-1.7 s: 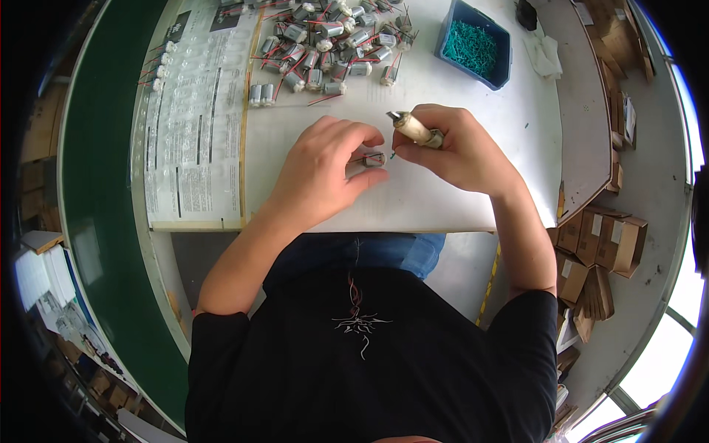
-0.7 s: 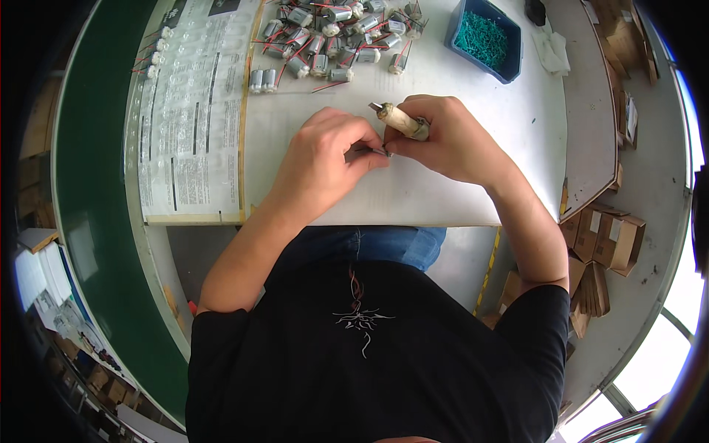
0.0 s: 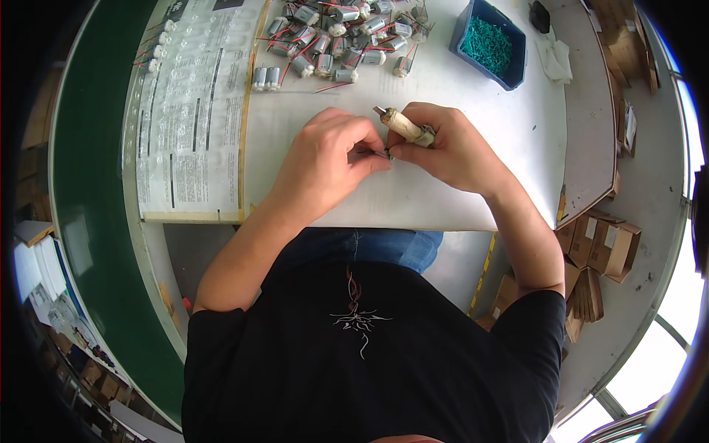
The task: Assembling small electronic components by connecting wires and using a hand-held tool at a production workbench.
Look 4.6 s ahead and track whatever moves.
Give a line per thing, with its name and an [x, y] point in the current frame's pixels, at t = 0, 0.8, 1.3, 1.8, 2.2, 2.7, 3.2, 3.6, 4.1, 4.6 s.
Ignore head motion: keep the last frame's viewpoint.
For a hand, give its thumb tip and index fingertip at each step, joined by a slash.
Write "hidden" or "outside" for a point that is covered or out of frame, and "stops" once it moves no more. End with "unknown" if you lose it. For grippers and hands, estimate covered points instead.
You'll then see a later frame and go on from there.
tape-wrapped hand tool with purple handle: [405, 127] [405, 125] [396, 123] [409, 147] [406, 149] [402, 148] [402, 150] [400, 148] [400, 153] [415, 136]
right hand: [398, 152]/[395, 141] [398, 150]/[398, 140] [392, 148]/[398, 135] [398, 154]/[433, 157] [397, 155]/[430, 160] [398, 157]/[430, 162] [393, 157]/[428, 164] [397, 152]/[429, 162] [391, 161]/[428, 166] [415, 139]/[435, 157]

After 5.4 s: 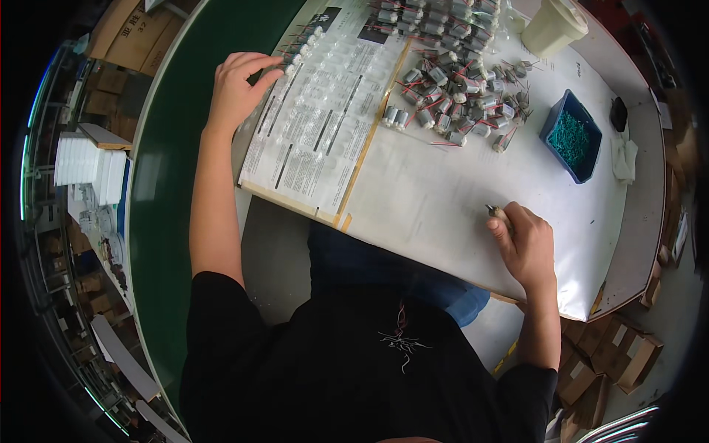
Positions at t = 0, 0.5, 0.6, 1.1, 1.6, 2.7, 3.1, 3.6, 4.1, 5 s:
tape-wrapped hand tool with purple handle: [501, 216] [569, 124] [567, 120] [596, 139] [553, 189] [501, 186] [499, 185] [496, 183] [506, 192] [487, 207]
small silver motor with wires: [390, 116] [385, 120] [377, 120] [429, 162] [479, 211] [466, 199] [472, 203] stops
tiny green plastic clip: hidden hidden hidden hidden [504, 184] [478, 202] [478, 205] [477, 205] [480, 205] hidden
left hand: [276, 74]/[276, 58] [376, 127]/[389, 103] [374, 133]/[385, 108] [471, 216]/[484, 193] [497, 195]/[498, 188] [467, 207]/[472, 191] [466, 207]/[476, 178] [468, 210]/[477, 181] [468, 208]/[475, 198] [470, 209]/[477, 199]
right hand: [494, 211]/[511, 223] [568, 135]/[569, 129] [567, 134]/[567, 128] [575, 135]/[573, 121] [507, 187]/[506, 179] [487, 203]/[486, 199] [485, 206]/[484, 199] [483, 203]/[485, 197] [489, 205]/[502, 209] [482, 210]/[503, 225]

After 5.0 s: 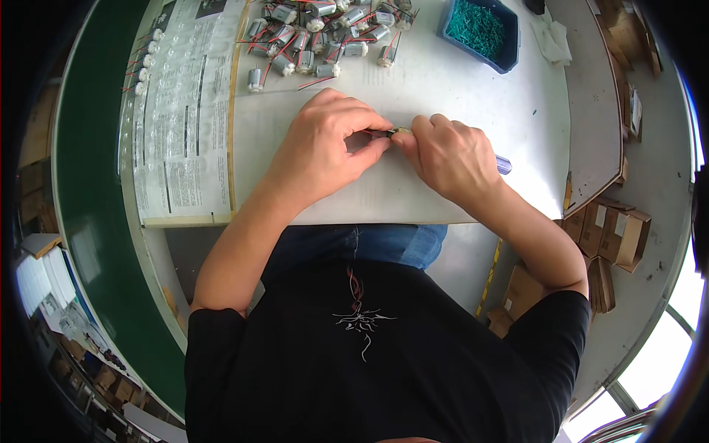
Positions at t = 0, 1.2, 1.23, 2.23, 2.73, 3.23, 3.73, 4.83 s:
tape-wrapped hand tool with purple handle: [403, 133] [416, 117] [417, 115] [416, 126] [415, 130] [490, 29] [486, 14] [461, 81]
small silver motor with wires: [374, 136] [376, 136] [381, 141] [129, 110] [141, 100] stops
small silver motor with wires: [255, 80] [255, 80] [255, 80] [255, 80] [255, 80] [255, 89] hidden [386, 141]
left hand: [380, 143]/[384, 129] [380, 151]/[386, 128] [382, 154]/[389, 129] [123, 119]/[120, 103] [139, 107]/[138, 94] [240, 102]/[247, 85] [367, 150]/[368, 149] [389, 104]/[386, 98]
right hand: [397, 139]/[430, 146] [398, 130]/[429, 144] [399, 129]/[428, 144] [412, 119]/[436, 141] [408, 129]/[434, 144] [475, 32]/[481, 26] [474, 25]/[482, 26] [406, 96]/[411, 90]

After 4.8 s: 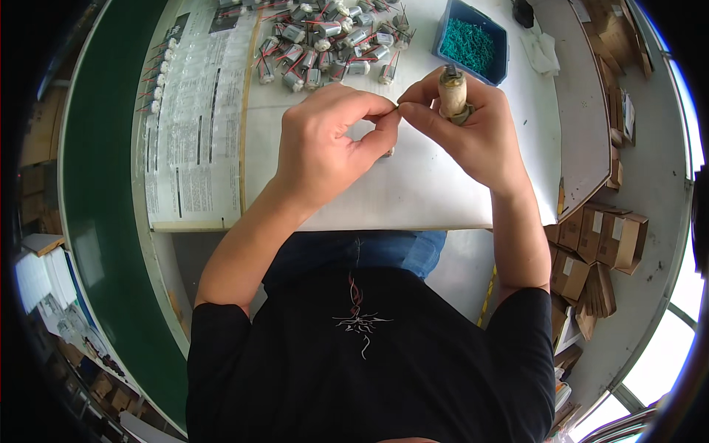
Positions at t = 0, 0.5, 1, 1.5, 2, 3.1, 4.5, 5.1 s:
tape-wrapped hand tool with purple handle: [453, 94] [420, 121] [429, 116] [408, 123] [397, 126] [396, 118] [410, 155] [408, 152]
tiny green plastic clip: [397, 107] [391, 147] [385, 130] [389, 149] stops
left hand: [389, 116]/[386, 111] [381, 154]/[375, 135] [380, 147]/[376, 136] [379, 159]/[376, 138] [377, 155]/[367, 136] [379, 158]/[375, 132] [376, 160]/[384, 143] [374, 160]/[383, 143]
right hand: [404, 109]/[409, 103] [400, 145]/[399, 137] [394, 133]/[397, 123] [393, 147]/[394, 137] [391, 147]/[389, 129] [394, 146]/[399, 137] [403, 166]/[427, 160] [404, 161]/[427, 155]

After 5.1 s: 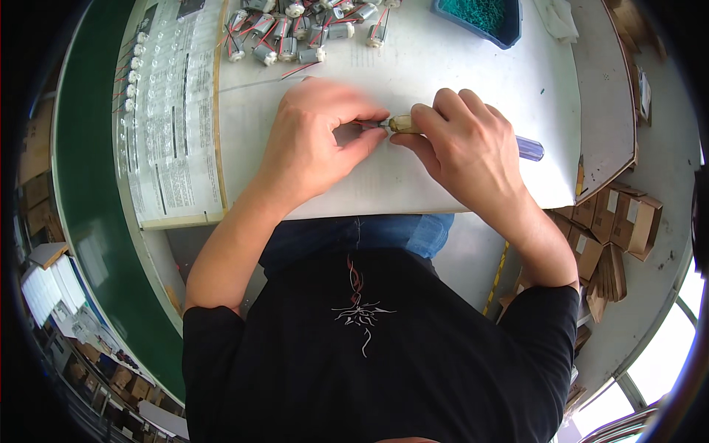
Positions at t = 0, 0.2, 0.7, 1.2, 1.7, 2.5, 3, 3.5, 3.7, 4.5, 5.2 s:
tape-wrapped hand tool with purple handle: [408, 124] [413, 126] [411, 126] [408, 101] [490, 101] [512, 188] [494, 207] [520, 98] [453, 83] [411, 93] [411, 98]
small silver motor with wires: [371, 126] [373, 126] [374, 128] [373, 125] [374, 122] [376, 115] [376, 115] [376, 115] [381, 109] [369, 122] [368, 124]
tiny green plastic clip: [383, 124] [384, 125] [385, 125] [384, 124] [411, 129] [404, 171] [402, 195] [433, 92] [408, 107] [388, 121] [389, 119]
left hand: [368, 134]/[377, 115] [369, 133]/[378, 116] [370, 135]/[376, 117] [382, 134]/[380, 83] [398, 146]/[379, 120] [389, 180]/[373, 155] [387, 189]/[378, 179] [394, 150]/[380, 106] [378, 135]/[376, 91] [374, 125]/[368, 119] [371, 129]/[365, 118]
right hand: [404, 134]/[431, 127] [407, 139]/[436, 133] [405, 139]/[434, 131] [394, 123]/[394, 110] [416, 138]/[419, 117] [396, 179]/[423, 154] [389, 215]/[416, 184] [432, 105]/[436, 89] [419, 98]/[418, 89] [398, 113]/[399, 103] [397, 113]/[405, 103]

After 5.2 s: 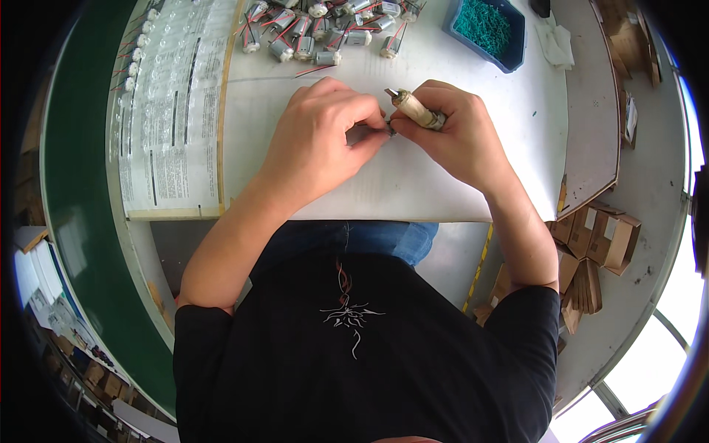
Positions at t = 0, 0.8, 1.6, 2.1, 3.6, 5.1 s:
tape-wrapped hand tool with purple handle: [414, 110] [415, 117] [409, 114] [411, 139] [426, 107] [413, 107]
left hand: [373, 136]/[369, 125] [380, 138]/[375, 127] [387, 135]/[374, 127] [369, 131]/[373, 119] [374, 134]/[378, 112] [377, 133]/[380, 113]
right hand: [400, 123]/[407, 114] [402, 124]/[410, 115] [399, 127]/[400, 109] [410, 139]/[405, 124] [404, 125]/[404, 118] [397, 122]/[402, 107]

